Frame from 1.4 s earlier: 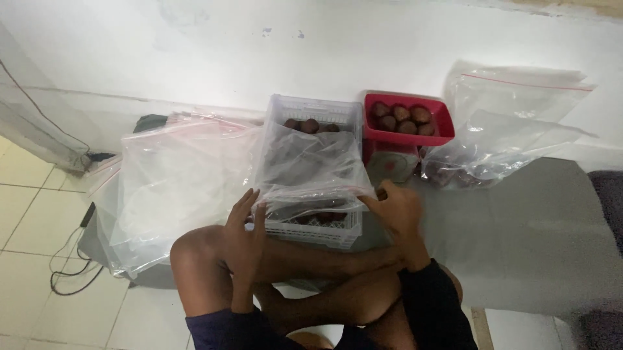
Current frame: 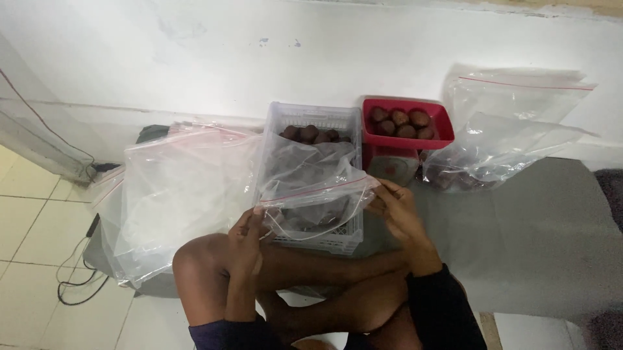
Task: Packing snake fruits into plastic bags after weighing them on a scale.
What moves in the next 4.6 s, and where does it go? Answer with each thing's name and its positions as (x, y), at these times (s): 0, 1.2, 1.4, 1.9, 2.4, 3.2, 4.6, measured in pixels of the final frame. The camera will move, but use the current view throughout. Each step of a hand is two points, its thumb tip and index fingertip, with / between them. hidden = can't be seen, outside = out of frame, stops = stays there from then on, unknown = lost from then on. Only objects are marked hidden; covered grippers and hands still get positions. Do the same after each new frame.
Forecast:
clear plastic zip bag: (313, 190) (308, 198) (308, 200) (311, 183) (312, 186) (309, 186) (314, 215)
left hand: (260, 209)/(267, 207) (265, 222)/(257, 221) (265, 226)/(263, 212) (262, 228)/(258, 208) (275, 221)/(258, 193) (251, 217)/(238, 205) (259, 219)/(267, 216)
right hand: (373, 185)/(368, 181) (349, 216)/(351, 188) (345, 219)/(345, 208) (350, 211)/(355, 180) (357, 213)/(367, 168) (367, 194)/(372, 172) (370, 197)/(365, 202)

